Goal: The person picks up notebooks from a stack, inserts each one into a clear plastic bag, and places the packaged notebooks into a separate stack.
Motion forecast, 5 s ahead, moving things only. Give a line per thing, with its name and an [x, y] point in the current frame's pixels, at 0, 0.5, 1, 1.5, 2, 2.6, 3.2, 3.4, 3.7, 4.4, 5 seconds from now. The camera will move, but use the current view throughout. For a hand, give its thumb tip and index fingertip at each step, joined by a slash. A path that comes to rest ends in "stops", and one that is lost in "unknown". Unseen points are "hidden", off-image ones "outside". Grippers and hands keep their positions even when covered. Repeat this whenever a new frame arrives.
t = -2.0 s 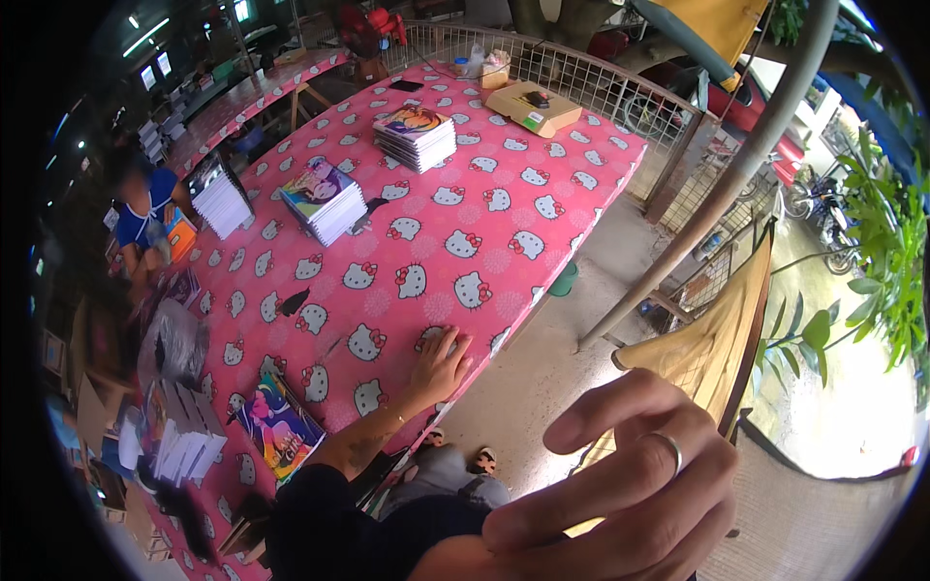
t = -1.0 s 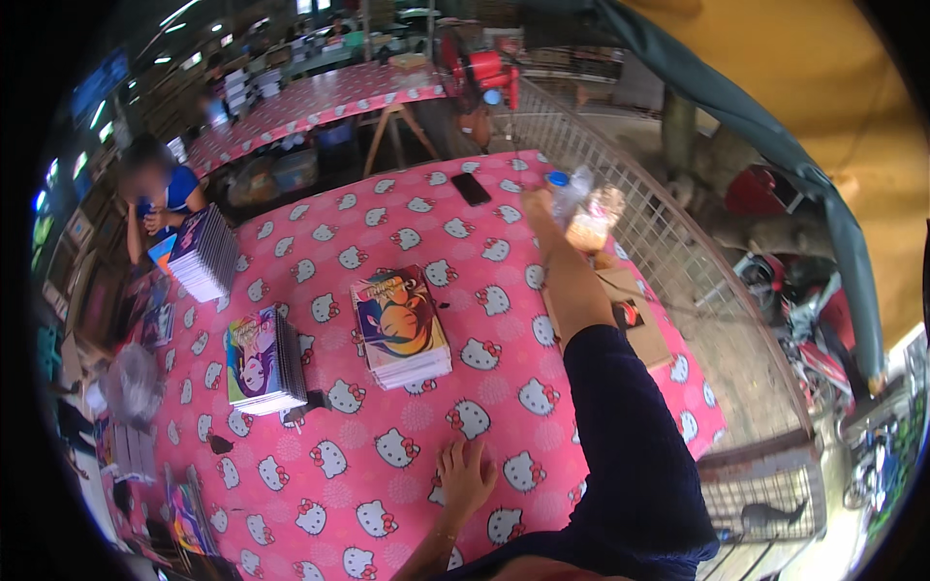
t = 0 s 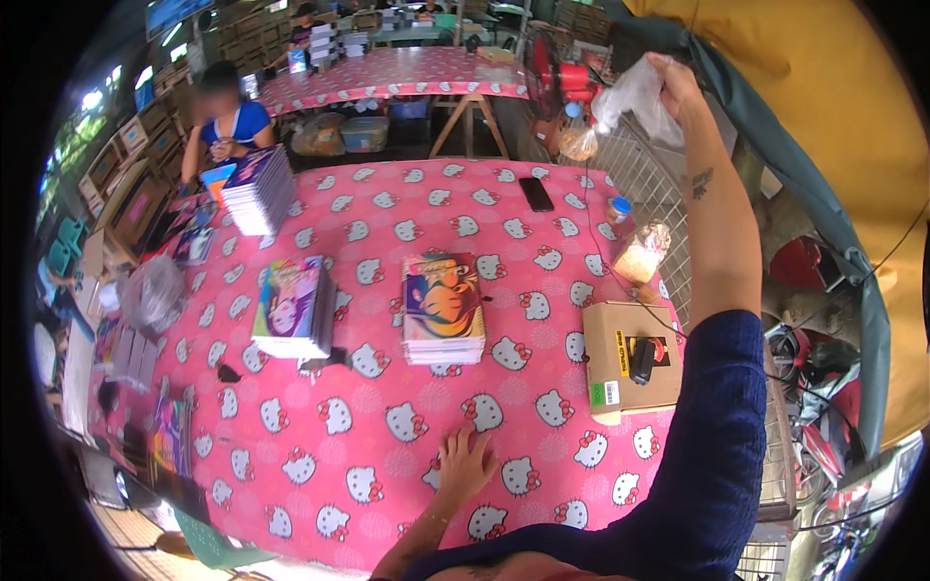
clear plastic bag of snacks: [616, 107] [292, 297] [123, 423] [93, 446] [137, 452] [115, 445] [189, 364] [193, 349] [190, 341] [179, 364] [185, 357]
left hand: [492, 456]/[485, 433] [324, 399]/[308, 366] [172, 431]/[185, 439] [102, 418]/[116, 430] [144, 433]/[150, 429] [121, 330]/[127, 324] [180, 339]/[178, 332] [183, 326]/[179, 319] [189, 322]/[184, 316] [177, 342]/[175, 340] [186, 342]/[190, 337]
right hand: [646, 52]/[642, 50] [271, 118]/[278, 118] [132, 384]/[121, 365] [110, 430]/[101, 417] [153, 426]/[152, 417] unknown

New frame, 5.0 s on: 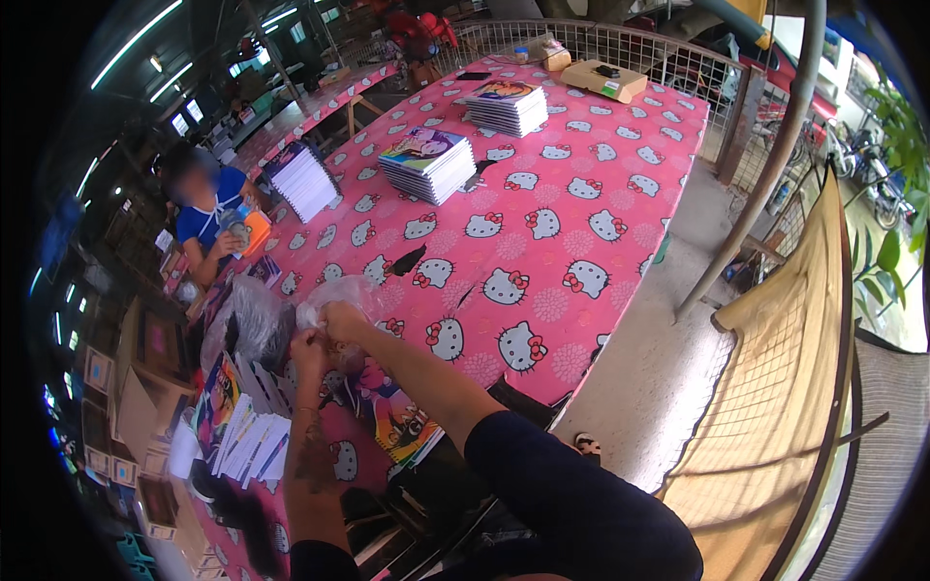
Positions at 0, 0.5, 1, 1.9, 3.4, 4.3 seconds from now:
left hand: [320, 331]/[319, 328] [329, 331]/[313, 332] [338, 331]/[330, 327] [335, 325]/[328, 321] [332, 335]/[326, 329] [336, 316]/[338, 314]
right hand: [322, 328]/[322, 319] [329, 319]/[329, 308] [334, 330]/[332, 322] [344, 324]/[343, 319] [346, 334]/[347, 330] [339, 296]/[338, 292]

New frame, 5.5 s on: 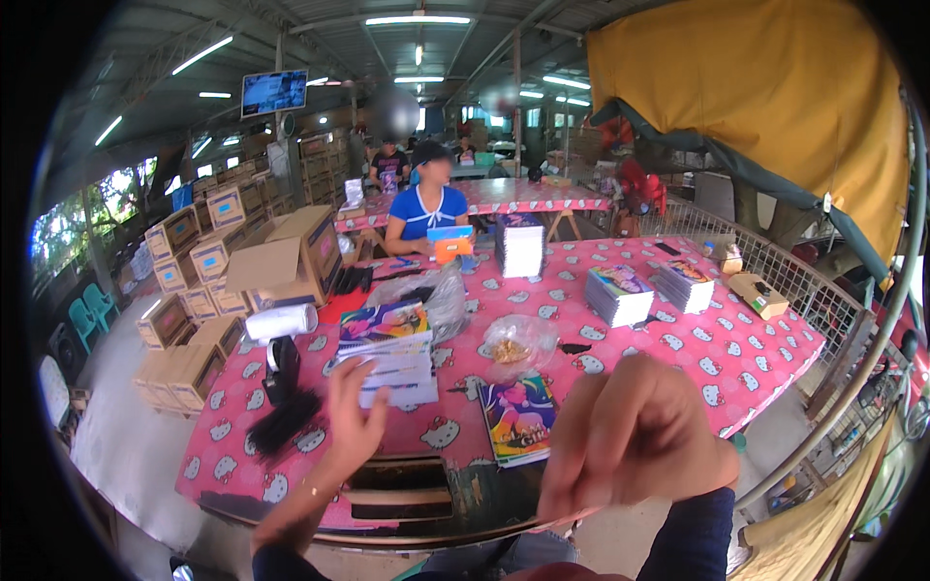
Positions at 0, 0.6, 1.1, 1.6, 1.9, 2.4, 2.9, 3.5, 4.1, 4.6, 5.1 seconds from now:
colorful Glam Girl notebook: [384, 321] [384, 321] [384, 321] [384, 321] [384, 321] [384, 321] [384, 321] [381, 320] [421, 422] [417, 443] [397, 452]
left hand: [384, 400]/[375, 372] [331, 495]/[311, 485] [377, 553]/[356, 546] outside outside [405, 579]/[407, 572] outside [374, 353]/[376, 339] [368, 396]/[375, 383] [373, 445]/[378, 424] [319, 445]/[313, 436]
right hand: [586, 502]/[591, 472] [534, 573]/[544, 553] [527, 561]/[529, 545] [516, 562]/[524, 568] outside/[514, 573] [523, 339]/[512, 336] [507, 336]/[499, 335] [479, 559]/[465, 571] [463, 449]/[466, 430] [442, 463]/[443, 442] [444, 450]/[453, 427]

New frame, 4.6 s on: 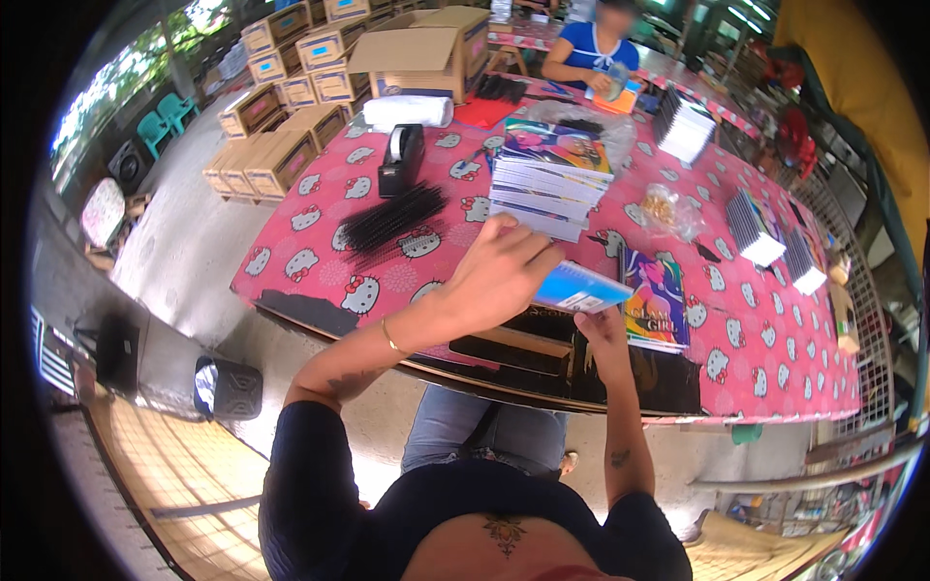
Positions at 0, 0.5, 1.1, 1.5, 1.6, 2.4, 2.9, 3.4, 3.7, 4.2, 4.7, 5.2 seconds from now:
colorful Glam Girl notebook: [564, 286] [530, 287] [534, 287] [537, 288] [537, 287] [532, 287] [523, 284] [529, 294] [529, 295] [529, 298] [519, 298] [515, 293]
black spiral binding coil: hidden hidden [414, 281] [421, 269] [432, 263] [445, 264] [459, 272] [478, 279] [494, 279] [519, 287] stops
left hand: [531, 277]/[548, 255] [430, 253]/[426, 241] [446, 273]/[449, 262] [450, 272]/[451, 260] [453, 276]/[455, 262] [468, 276]/[464, 256] [491, 323]/[476, 272] [504, 324]/[500, 265] [519, 335]/[513, 279] [516, 324]/[509, 267] [532, 319]/[530, 263] [548, 323]/[552, 264]
right hand: [574, 315]/[581, 293] [589, 305]/[603, 282] [480, 269]/[481, 262] [478, 273]/[480, 268] [482, 277]/[479, 269] [492, 275]/[490, 271] [514, 286]/[509, 271] [522, 295]/[518, 278] [521, 301]/[519, 267] [541, 312]/[543, 296] [548, 315]/[542, 305] [550, 314]/[542, 304]

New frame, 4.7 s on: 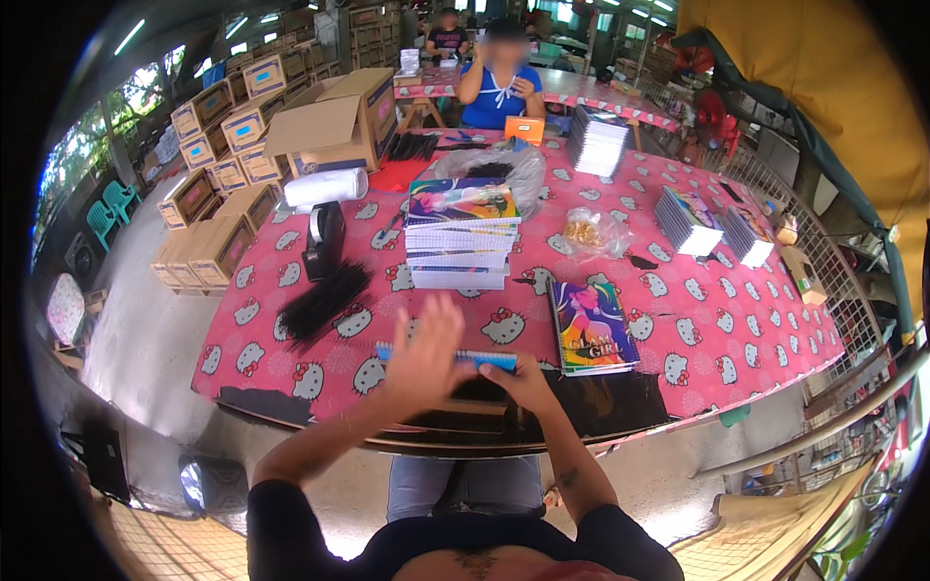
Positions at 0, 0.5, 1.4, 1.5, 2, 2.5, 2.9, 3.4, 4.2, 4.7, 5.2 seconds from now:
colorful Glam Girl notebook: [450, 360] [445, 355] [442, 356] [445, 357] [585, 304] [595, 327] stops
colorful Glam Girl notebook: [462, 199] [462, 199] [462, 199] [462, 199] [462, 199] [465, 195] [488, 321] [462, 342] [482, 357] stops
black spiral binding coil: [445, 353] [447, 349] [444, 349] [446, 350] [629, 336] [558, 329] stops
left hand: [469, 376]/[453, 325] [485, 377]/[474, 321] [492, 358]/[484, 350] [490, 360]/[483, 351] [514, 315]/[522, 284] [428, 216]/[438, 205] [433, 305]/[446, 290] [419, 343]/[428, 322] [357, 312]/[355, 301] [385, 360]/[383, 345] [392, 360]/[388, 362]
right hand: [483, 369]/[477, 360] [486, 367]/[477, 359] [512, 360]/[508, 353] [507, 359]/[509, 353] [577, 344]/[601, 315] [600, 313]/[621, 283] [515, 352]/[518, 330] [487, 362]/[493, 328] [510, 363]/[530, 332] [421, 351]/[419, 344] [422, 355]/[418, 346]

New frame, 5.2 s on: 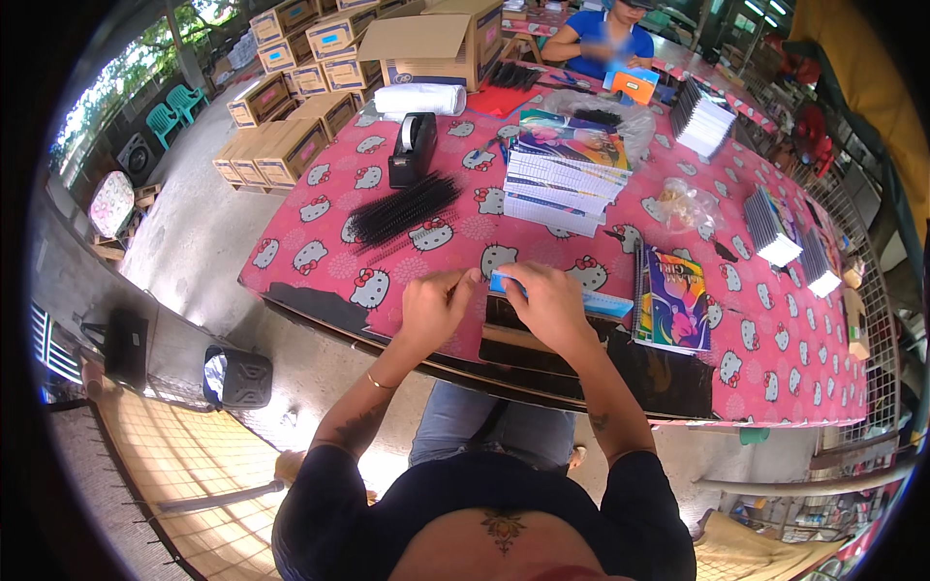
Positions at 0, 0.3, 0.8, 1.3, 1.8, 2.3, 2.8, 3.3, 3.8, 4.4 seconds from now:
colorful Glam Girl notebook: [564, 296] [559, 297] [559, 295] [549, 298] [549, 301] [542, 299] [531, 294] [525, 292] [529, 293] [632, 288]
black spiral binding coil: [448, 283] [462, 274] [484, 273] [499, 277] [510, 285] [531, 285] [531, 283] [529, 284] [530, 284] [644, 257]
left hand: [471, 284]/[465, 284] [491, 286]/[489, 266] [521, 320]/[505, 263] [526, 322]/[520, 265] [547, 327]/[550, 271] [555, 345]/[572, 288] [565, 330]/[579, 275] [572, 354]/[588, 297] [582, 308]/[579, 296] [595, 189]/[605, 175]
right hand: [507, 285]/[506, 274] [526, 285]/[523, 275] [535, 291]/[528, 273] [556, 304]/[548, 283] [570, 312]/[577, 264] [570, 310]/[593, 282] [574, 320]/[567, 308] [574, 322]/[570, 304] [601, 304]/[594, 298] [675, 321]/[678, 305]

